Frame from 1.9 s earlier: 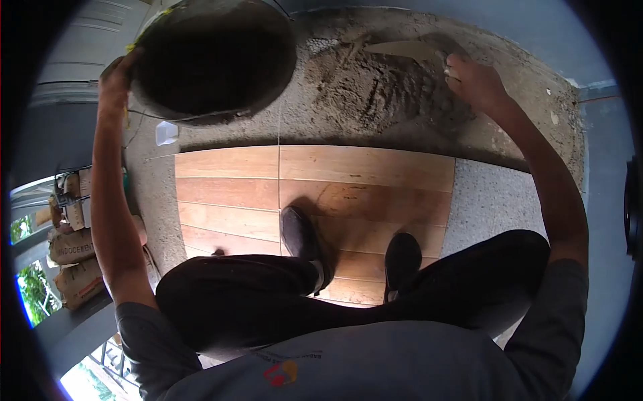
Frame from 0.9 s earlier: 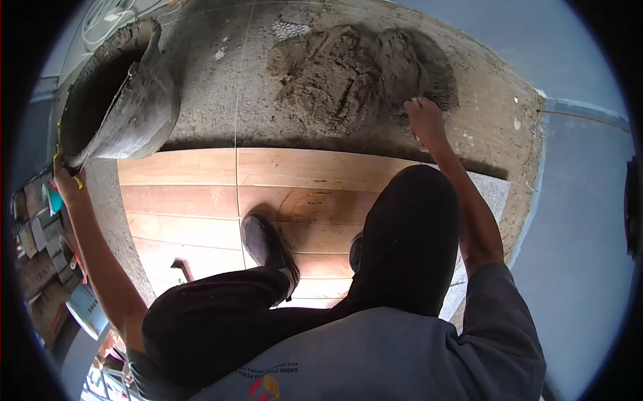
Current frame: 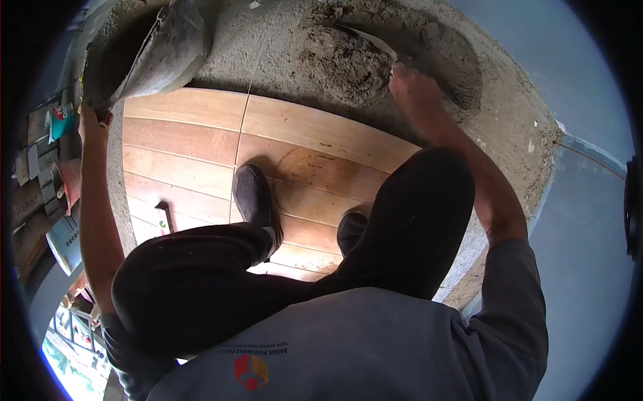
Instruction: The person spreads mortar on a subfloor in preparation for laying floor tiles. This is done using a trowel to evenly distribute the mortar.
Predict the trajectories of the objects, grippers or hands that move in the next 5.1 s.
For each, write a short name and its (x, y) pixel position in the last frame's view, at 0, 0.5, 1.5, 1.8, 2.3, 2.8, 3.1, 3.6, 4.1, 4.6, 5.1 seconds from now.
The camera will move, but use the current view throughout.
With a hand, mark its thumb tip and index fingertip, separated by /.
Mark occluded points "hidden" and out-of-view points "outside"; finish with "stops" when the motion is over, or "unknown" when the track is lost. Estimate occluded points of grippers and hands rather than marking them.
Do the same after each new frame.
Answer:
steel trowel: (376, 46) (362, 62) (349, 75) (326, 53) (316, 39) (327, 1) (317, 32) (311, 60) (299, 58) (293, 50) (322, 9)
left hand: (87, 97)/(93, 98) (103, 173)/(101, 139) (245, 312)/(237, 272) (243, 309)/(226, 272) (244, 328)/(226, 299) (240, 326)/(233, 295) (242, 325)/(238, 292) (239, 320)/(246, 291) (232, 320)/(242, 288) (234, 329)/(240, 295) (251, 331)/(241, 297)
right hand: (396, 82)/(400, 67) (396, 90)/(397, 79) (390, 82)/(389, 74) (364, 60)/(369, 59) (352, 57)/(364, 58) (358, 23)/(369, 22) (348, 46)/(353, 43) (345, 75)/(348, 62) (333, 65)/(346, 64) (325, 62)/(340, 62) (352, 18)/(363, 21)

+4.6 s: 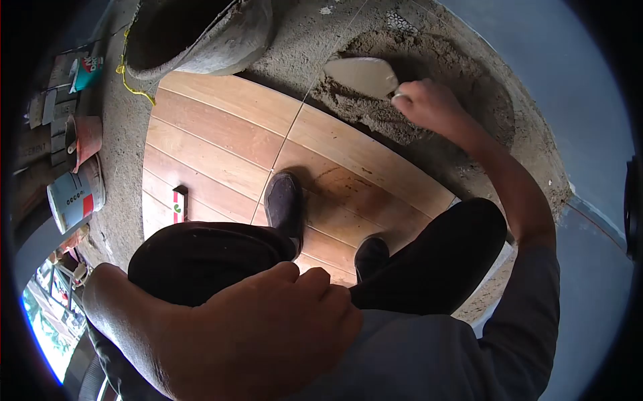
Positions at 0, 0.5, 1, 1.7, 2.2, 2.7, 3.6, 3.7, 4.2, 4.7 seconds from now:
steel trowel: (369, 77) (400, 41) (422, 105) (418, 35) (428, 28) (427, 32) (442, 32) (442, 32) (474, 67) (463, 110)
left hand: (305, 352)/(320, 322) (333, 356)/(325, 325) (343, 336)/(327, 302) (340, 349)/(329, 309) (332, 356)/(322, 328) (333, 359)/(329, 323) (356, 336)/(348, 295) (354, 335)/(349, 291) (364, 322)/(360, 275) (367, 324)/(364, 279)
right hand: (397, 99)/(409, 102) (426, 61)/(433, 64) (457, 124)/(457, 114) (440, 58)/(446, 66) (440, 47)/(446, 60) (439, 54)/(443, 67) (448, 45)/(449, 57) (444, 44)/(445, 57) (473, 85)/(472, 101) (473, 142)/(474, 149)

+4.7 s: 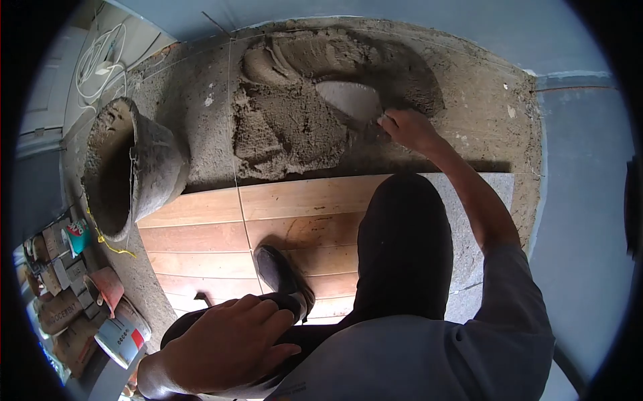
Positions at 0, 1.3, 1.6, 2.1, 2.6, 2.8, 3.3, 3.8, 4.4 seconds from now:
steel trowel: (356, 101) (367, 28) (348, 58) (391, 60) (411, 107) (427, 110) (402, 123) (368, 141) (348, 145)
left hand: (299, 356)/(286, 323) (295, 355)/(284, 323) (298, 359)/(286, 326) (311, 353)/(297, 319) (310, 342)/(299, 309) (313, 336)/(303, 303) (312, 336)/(308, 304) (320, 329)/(310, 298) (305, 343)/(301, 309)
right hand: (383, 121)/(392, 125) (379, 51)/(387, 56) (368, 82)/(376, 82) (402, 76)/(410, 92) (426, 129)/(430, 141) (435, 133)/(438, 142) (419, 154)/(423, 150) (396, 166)/(398, 155) (384, 162)/(388, 155)

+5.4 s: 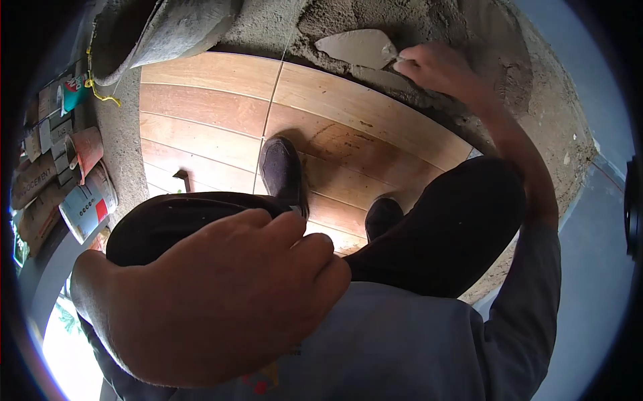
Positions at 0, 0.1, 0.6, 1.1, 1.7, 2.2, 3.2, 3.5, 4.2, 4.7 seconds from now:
steel trowel: (364, 49) (359, 45) (346, 45) (354, 47) outside outside (513, 64) (505, 53) outside outside
left hand: (293, 317)/(294, 286) (296, 312)/(294, 281) (276, 315)/(277, 292) (284, 58)/(279, 54) (275, 54)/(272, 55) stops
right hand: (400, 63)/(412, 64) (398, 62)/(407, 58) (389, 58)/(399, 57) (398, 64)/(405, 63) (399, 18)/(408, 23) outside (510, 77)/(505, 82) (506, 68)/(500, 73) outside outside

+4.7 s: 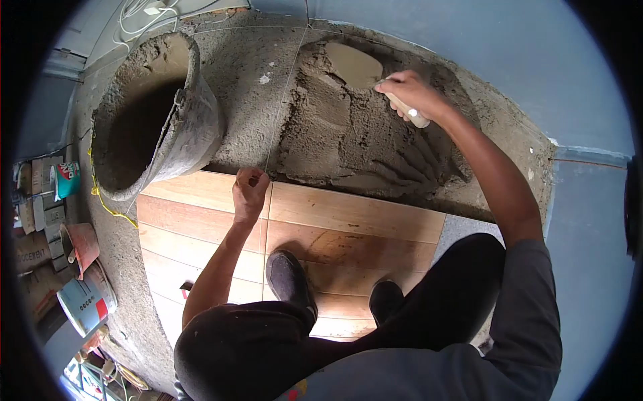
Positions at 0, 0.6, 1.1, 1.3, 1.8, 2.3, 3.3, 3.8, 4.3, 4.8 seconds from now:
steel trowel: (359, 68) (329, 77) (355, 72) (354, 71) (339, 64) (393, 69) (342, 63) (361, 63) (362, 66) (369, 56)
left hand: (264, 176)/(261, 177) (265, 176)/(263, 177) (265, 177)/(264, 177) (264, 177)/(263, 177) (265, 178)/(263, 178) (274, 122)/(266, 120) (294, 23)/(293, 21) (300, 25)/(298, 23) (308, 30)/(302, 30) (314, 25)/(307, 24)
right hand: (379, 85)/(384, 93) (338, 97)/(342, 106) (370, 100)/(374, 97) (375, 104)/(378, 105) (349, 79)/(356, 90) (395, 88)/(401, 101) (363, 84)/(370, 90) (378, 84)/(383, 92) (378, 89)/(385, 101) (379, 77)/(382, 88)

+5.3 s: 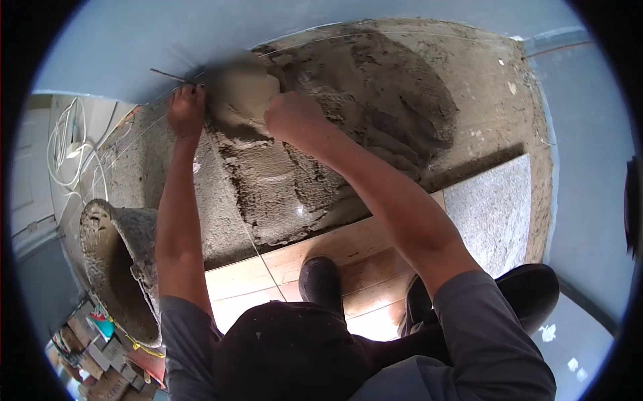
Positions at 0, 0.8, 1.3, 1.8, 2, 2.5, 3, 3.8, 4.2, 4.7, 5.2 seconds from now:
steel trowel: (251, 95) (397, 66) (424, 76) (469, 94) (456, 114) (395, 67) (411, 67) (415, 51) (390, 42) (406, 45) (318, 61)
left hand: (199, 88)/(194, 90) (199, 88)/(194, 90) (200, 86)/(194, 87) (200, 87)/(194, 85) (198, 86)/(193, 86) (200, 86)/(195, 87) (230, 58)/(225, 58) (227, 56)/(220, 58) (227, 57)/(221, 58) (225, 63)/(219, 61) (219, 64)/(216, 61)
right hand: (274, 119)/(283, 123) (417, 93)/(423, 108) (447, 98)/(448, 104) (481, 115)/(472, 123) (464, 133)/(456, 143) (400, 85)/(399, 100) (412, 83)/(408, 95) (425, 62)/(431, 77) (401, 49)/(410, 64) (416, 55)/(423, 70) (320, 83)/(330, 89)

